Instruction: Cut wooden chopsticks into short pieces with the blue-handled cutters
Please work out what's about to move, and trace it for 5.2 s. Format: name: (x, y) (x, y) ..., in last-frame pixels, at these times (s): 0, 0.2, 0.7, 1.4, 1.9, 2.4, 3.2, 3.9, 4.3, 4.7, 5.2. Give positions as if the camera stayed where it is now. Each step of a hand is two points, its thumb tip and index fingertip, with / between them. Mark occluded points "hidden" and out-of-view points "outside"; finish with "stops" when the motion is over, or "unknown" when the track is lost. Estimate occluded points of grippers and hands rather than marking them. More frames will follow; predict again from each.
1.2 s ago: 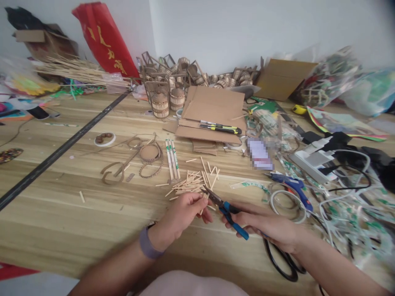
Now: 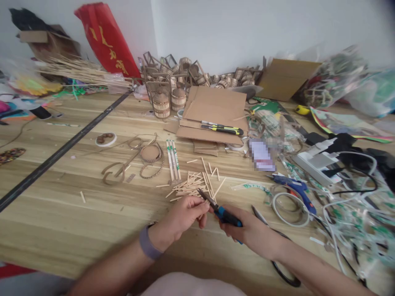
blue-handled cutters: (221, 212) (220, 212) (220, 213) (224, 208) (239, 175) stops
wooden chopstick: (218, 188) (218, 188) (218, 188) (217, 184) (217, 185) (216, 192) (214, 203) (213, 209) (207, 194) (208, 195) (211, 194)
short wooden stick piece: (206, 203) (206, 203) (206, 201) (206, 198) (206, 198) (206, 201) (206, 205) (205, 221) (202, 207) (205, 207) (205, 209)
left hand: (214, 202)/(206, 222) (214, 201)/(206, 217) (212, 200)/(208, 216) (209, 193)/(206, 207) (208, 197)/(206, 209) (204, 202)/(204, 208) (207, 203)/(201, 218) (221, 214)/(213, 224) (215, 197)/(210, 205) (215, 197)/(213, 208) (214, 200)/(211, 210)
right hand: (222, 227)/(217, 224) (221, 229)/(217, 225) (222, 229)/(218, 225) (224, 220)/(220, 217) (236, 181)/(244, 173) (214, 197)/(216, 201) (216, 201)/(217, 208) (216, 208)/(216, 208) (204, 212)/(205, 185) (203, 211)/(207, 179) (240, 187)/(241, 173)

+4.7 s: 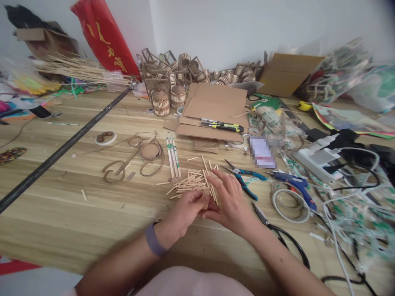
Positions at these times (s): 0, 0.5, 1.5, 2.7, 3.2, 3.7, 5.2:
blue-handled cutters: (241, 175) (240, 173) (234, 209) (222, 211) (222, 213) (222, 214) (240, 173)
wooden chopstick: (208, 192) (211, 191) (207, 193) (217, 193) (217, 193) (217, 193) hidden
left hand: (215, 194)/(213, 205) (214, 197)/(211, 206) (210, 196)/(210, 208) (214, 201)/(206, 222) (212, 199)/(207, 215) (212, 199)/(209, 213) (202, 198)/(203, 208)
right hand: (203, 208)/(206, 177) (240, 184)/(241, 170) (235, 216)/(230, 219) (224, 226)/(223, 225) (225, 229)/(219, 225) (225, 229)/(222, 227) (214, 196)/(214, 199)

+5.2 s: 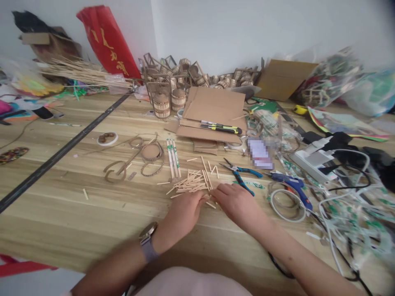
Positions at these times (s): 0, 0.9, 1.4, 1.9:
short wooden stick piece: hidden (201, 208) (200, 202) (200, 195)
left hand: (202, 197)/(202, 207) (213, 198)/(211, 206) (211, 196)/(209, 203) (204, 189)/(203, 201)
right hand: (213, 195)/(213, 199) (216, 200)/(204, 201) (202, 210)/(202, 187) (205, 207)/(210, 187)

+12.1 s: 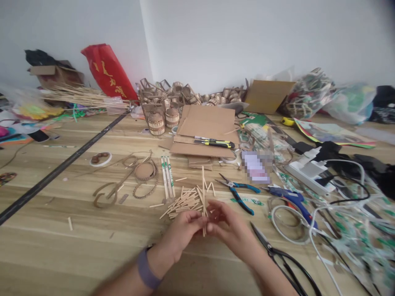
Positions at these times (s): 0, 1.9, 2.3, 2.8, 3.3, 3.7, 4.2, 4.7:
blue-handled cutters: (236, 188) (237, 195) (241, 211) (227, 240) (218, 239) stops
wooden chopstick: (204, 200) hidden (188, 191) (213, 198) (214, 202) stops
short wooden stick piece: (205, 226) hidden (184, 221) (201, 225) (203, 230) (203, 232) (199, 238) (202, 235)
right hand: (205, 222)/(206, 206) (242, 204)/(241, 194) (247, 211)/(231, 214) (233, 255)/(224, 256) (226, 261)/(215, 255) (226, 262)/(212, 254) (225, 264)/(213, 257) (226, 267)/(213, 256)

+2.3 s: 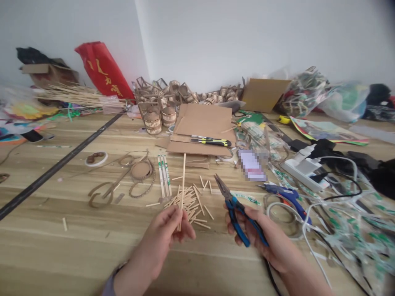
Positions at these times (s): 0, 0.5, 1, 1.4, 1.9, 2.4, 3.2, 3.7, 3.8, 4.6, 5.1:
blue-handled cutters: (236, 210) (220, 237) (211, 236) (210, 237) (208, 239) (208, 238) (211, 239) (208, 237) (208, 238) (206, 235) (214, 221)
wooden chopstick: (183, 191) (208, 196) (209, 201) (209, 201) (209, 201) (209, 201) (209, 201) (209, 201) (209, 201) (209, 201) (223, 200)
short wooden stick piece: (180, 220) (197, 224) (198, 230) (199, 231) (195, 237) (198, 234) (199, 232) (197, 228) (197, 229) (194, 222) hidden
left hand: (184, 210)/(187, 223) (201, 223)/(204, 238) (203, 227)/(206, 251) (203, 228)/(207, 253) (203, 229)/(205, 244) (203, 230)/(209, 246) (201, 230)/(203, 250) (200, 226)/(201, 245) (200, 226)/(202, 246) (196, 217)/(198, 235) (199, 226)/(201, 238)
right hand: (242, 209)/(227, 212) (228, 253)/(219, 254) (221, 259)/(210, 254) (221, 261)/(208, 253) (220, 263)/(209, 256) (221, 266)/(209, 255) (227, 267)/(213, 259) (226, 270)/(206, 251) (227, 273)/(204, 247) (217, 268)/(203, 245) (210, 223)/(206, 218)

